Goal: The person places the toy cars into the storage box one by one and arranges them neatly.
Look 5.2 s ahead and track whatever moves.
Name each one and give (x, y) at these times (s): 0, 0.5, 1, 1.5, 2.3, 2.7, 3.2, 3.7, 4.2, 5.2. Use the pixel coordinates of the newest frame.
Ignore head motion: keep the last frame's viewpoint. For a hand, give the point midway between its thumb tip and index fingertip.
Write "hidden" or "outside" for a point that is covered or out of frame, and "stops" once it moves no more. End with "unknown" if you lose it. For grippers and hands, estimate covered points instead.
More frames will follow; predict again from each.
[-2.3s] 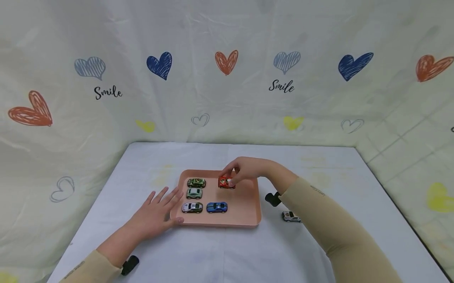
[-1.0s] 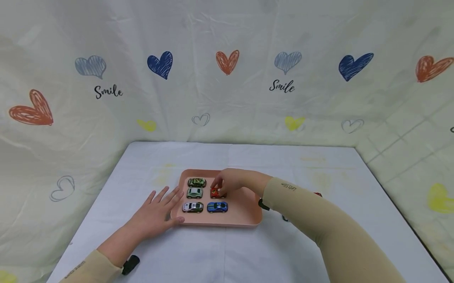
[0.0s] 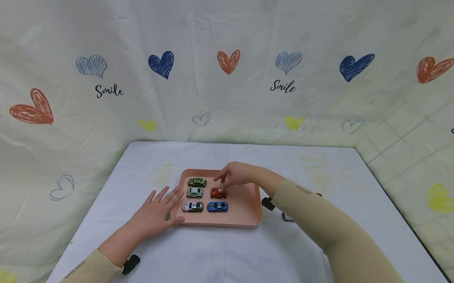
white toy car: (288, 218) (288, 218) (288, 218) (288, 218) (297, 215) (295, 215) (289, 205) (276, 192) (253, 181) (229, 181)
right hand: (223, 186) (240, 183) (266, 193) (283, 206) (299, 217) (297, 217) (293, 207) (279, 194) (256, 183) (230, 182)

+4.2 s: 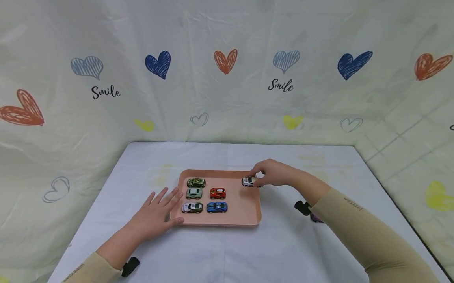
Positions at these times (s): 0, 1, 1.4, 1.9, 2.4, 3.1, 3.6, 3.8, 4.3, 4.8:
white toy car: (252, 182) (228, 182) (225, 183) (219, 182) stops
right hand: (255, 183) (229, 182) (227, 183) (221, 183) (219, 182) (225, 175) (248, 172) (261, 177) (299, 185) (314, 195)

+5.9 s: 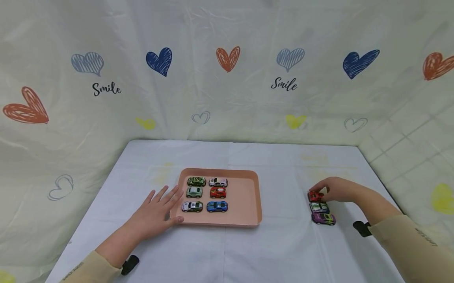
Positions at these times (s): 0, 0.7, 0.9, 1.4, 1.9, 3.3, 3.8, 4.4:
dark red toy car: (316, 197) (316, 195) (315, 193) (306, 190) (281, 188) (243, 206) stops
right hand: (323, 197) (321, 196) (320, 194) (311, 190) (286, 187) (246, 206) (250, 200) (274, 195)

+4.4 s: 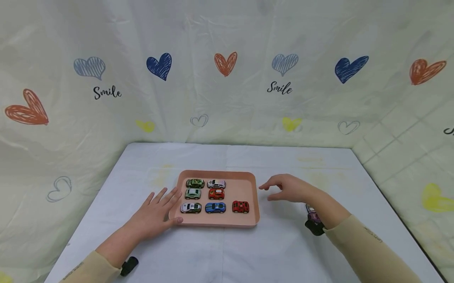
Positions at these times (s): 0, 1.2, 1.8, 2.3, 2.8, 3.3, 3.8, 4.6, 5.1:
green and white toy car: (310, 208) (315, 206) (314, 206) (313, 205) (309, 200) (294, 193) (270, 186) (241, 190) (240, 192)
right hand: (271, 195) (319, 207) (319, 207) (318, 207) (312, 202) (298, 193) (274, 187) (243, 191) (242, 194)

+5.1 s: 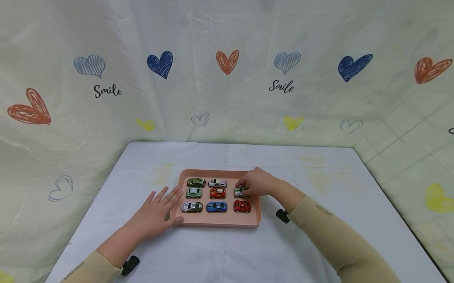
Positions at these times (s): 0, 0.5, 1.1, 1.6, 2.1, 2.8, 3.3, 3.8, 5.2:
purple and green toy car: (321, 218) (321, 218) (321, 218) (321, 218) (321, 218) (321, 218) (320, 218) (311, 207) (250, 179)
right hand: (244, 193) (244, 189) (258, 189) (286, 196) (307, 207) (326, 219) (324, 219) (314, 210) (255, 181)

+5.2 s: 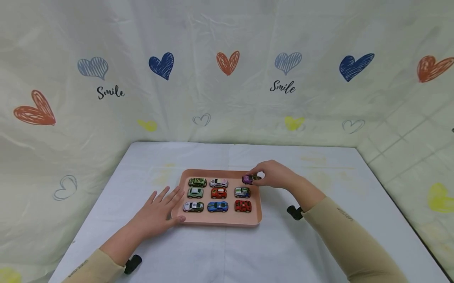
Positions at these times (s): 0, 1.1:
purple and green toy car: (251, 179) (243, 183)
right hand: (256, 181) (247, 185)

